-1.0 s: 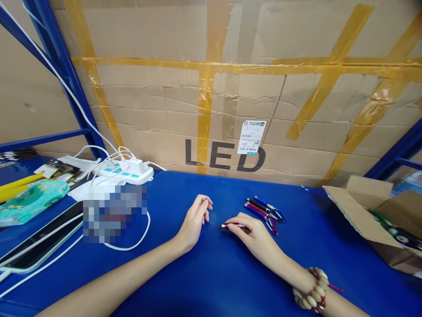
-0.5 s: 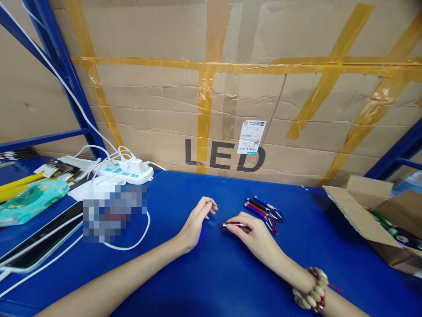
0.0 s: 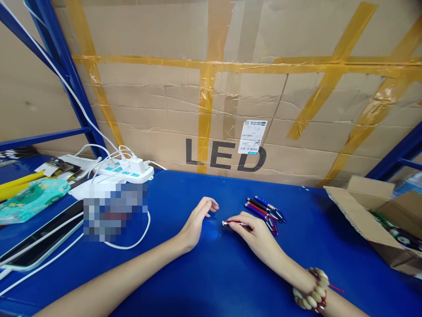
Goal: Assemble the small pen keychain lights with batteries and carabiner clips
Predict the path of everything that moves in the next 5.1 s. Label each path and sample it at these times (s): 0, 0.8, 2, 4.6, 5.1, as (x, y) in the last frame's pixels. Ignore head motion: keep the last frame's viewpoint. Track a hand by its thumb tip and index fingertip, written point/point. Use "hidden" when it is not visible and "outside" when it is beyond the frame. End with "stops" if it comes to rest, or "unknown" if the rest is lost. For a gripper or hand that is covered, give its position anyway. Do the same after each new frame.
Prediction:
red keychain light body: (233, 224) (233, 225) (240, 219) (195, 215) (195, 215)
right hand: (229, 221)/(223, 225) (226, 223)/(222, 226) (237, 219)/(233, 216) (211, 219)/(210, 220) (209, 219)/(208, 218)

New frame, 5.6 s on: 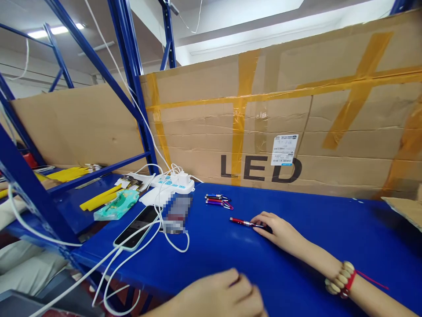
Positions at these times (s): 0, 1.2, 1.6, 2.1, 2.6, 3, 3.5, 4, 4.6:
red keychain light body: (240, 222) (253, 225) (251, 220) (248, 215) (250, 213) (245, 220) (245, 221) (248, 224) (241, 214)
red carabiner with end cap: (258, 225) (262, 223) (261, 215) (257, 213) (259, 213) (258, 214) (257, 216) (258, 215) (256, 211)
left hand: (259, 297)/(264, 293) (254, 228)/(249, 227) (251, 226)/(251, 224) (248, 219)/(248, 225) (248, 208)/(251, 220) (253, 214)/(258, 222) (253, 215)/(260, 222) (256, 219)/(259, 223) (248, 208)/(248, 210)
right hand: (255, 226)/(251, 225) (263, 229)/(257, 225) (264, 219)/(259, 215) (261, 215)/(254, 210) (263, 214)/(257, 210) (260, 216)/(257, 216) (262, 217)/(258, 217) (262, 218)/(259, 217) (264, 214)/(263, 216)

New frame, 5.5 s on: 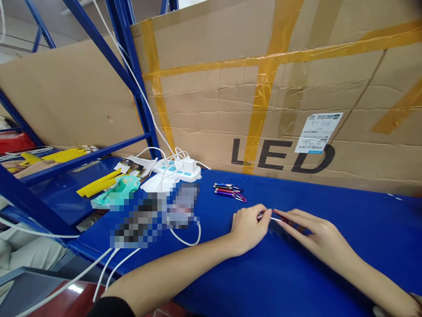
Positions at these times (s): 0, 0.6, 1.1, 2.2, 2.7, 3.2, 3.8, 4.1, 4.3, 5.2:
red keychain light body: (261, 216) (275, 219) (284, 217) (297, 220) (302, 222) (304, 220) (296, 222) (298, 221) (287, 219) (287, 222)
red carabiner with end cap: (278, 217) (282, 222) (284, 217) (329, 211) (343, 216) stops
left hand: (269, 209)/(271, 221) (274, 214)/(276, 224) (276, 212)/(276, 223) (279, 215)/(276, 216) (280, 220)/(282, 224) (279, 219)/(281, 229) (275, 220)/(280, 219) (273, 218)/(283, 220) (263, 218)/(276, 219) (261, 210)/(274, 208)
right hand: (282, 224)/(272, 214) (284, 228)/(270, 219) (288, 219)/(273, 211) (322, 208)/(317, 207) (288, 214)/(282, 215) (288, 212)/(285, 216) (304, 210)/(301, 213) (301, 214)/(296, 217) (304, 216)/(297, 216) (291, 224)/(283, 222)

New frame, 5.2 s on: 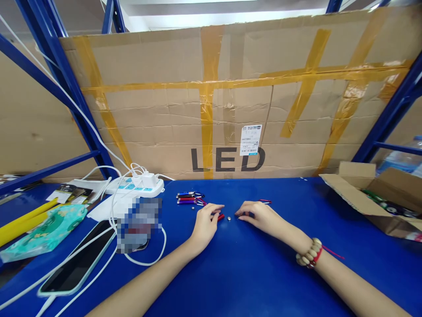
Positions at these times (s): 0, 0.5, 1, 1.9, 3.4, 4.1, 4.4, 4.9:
red keychain light body: (219, 217) (215, 225) (215, 225) (215, 225) (221, 203) (242, 211) (254, 197) (253, 199)
purple keychain light body: (185, 203) (185, 203) (185, 203) (185, 203) (185, 203) (185, 203) (191, 202) (200, 202)
silver button battery: (193, 208) hidden hidden (224, 220) stops
left hand: (217, 212)/(226, 207) (188, 211)/(192, 202) (196, 215)/(203, 215) (223, 219)/(230, 222) (222, 209)/(221, 203) (225, 213)/(228, 210) (202, 210)/(200, 196) (190, 214)/(196, 204)
right hand: (239, 217)/(235, 217) (240, 216)/(235, 218) (238, 215)/(234, 217) (236, 221)/(231, 220) (241, 199)/(240, 203) (238, 202)/(236, 206) (249, 193)/(251, 199) (249, 201)/(252, 209)

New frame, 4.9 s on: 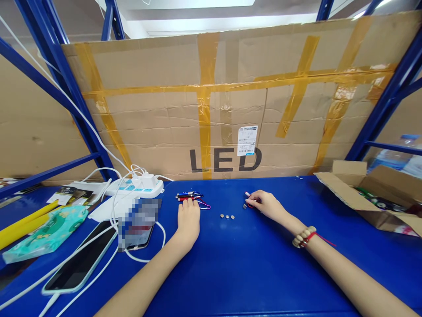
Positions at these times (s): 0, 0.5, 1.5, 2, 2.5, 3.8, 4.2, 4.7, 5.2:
purple keychain light body: (200, 201) (210, 200) (219, 209) (220, 210) (219, 212) (227, 212) (222, 212) stops
purple carabiner with end cap: (204, 205) (219, 201) (229, 205) (229, 207) (229, 206) (231, 202) (259, 190) (256, 194) (253, 197)
left hand: (189, 213)/(195, 203) (211, 203)/(216, 197) (223, 207)/(229, 211) (223, 210)/(230, 210) (225, 208)/(228, 215) (232, 214)/(235, 222) (231, 210)/(232, 215) (229, 212)/(232, 206) (226, 213)/(228, 206)
right hand: (247, 200)/(250, 207) (253, 194)/(252, 196) (230, 211)/(220, 202) (231, 212)/(223, 209) (232, 205)/(223, 201) (236, 204)/(226, 201) (257, 190)/(255, 192) (240, 192)/(235, 199) (229, 203)/(226, 207)

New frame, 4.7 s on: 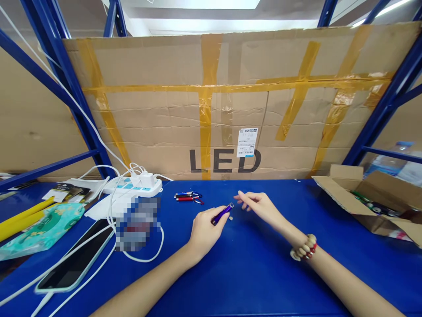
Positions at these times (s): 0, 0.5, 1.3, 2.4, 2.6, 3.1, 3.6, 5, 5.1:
purple keychain light body: (222, 214) (222, 216) (219, 214) (213, 216) (213, 216) (213, 216) (213, 216) hidden hidden
red keychain light with carabiner: (185, 199) (185, 199) (185, 199) (185, 199) (185, 199) (185, 199) (217, 200) (227, 212) (229, 211)
left hand: (228, 213)/(232, 207) (225, 214)/(227, 207) (216, 213)/(222, 211) (207, 204)/(213, 199) (186, 205)/(195, 193) (188, 200)/(189, 197) (213, 201)/(216, 198) (223, 204)/(225, 209) (223, 203)/(225, 209)
right hand: (239, 193)/(234, 200) (229, 204)/(225, 208) (240, 208)/(238, 210) (238, 206)/(231, 207) (234, 210)/(227, 208) (236, 209)/(229, 210) (232, 212)/(225, 203) (228, 213)/(222, 208) (228, 213)/(224, 211)

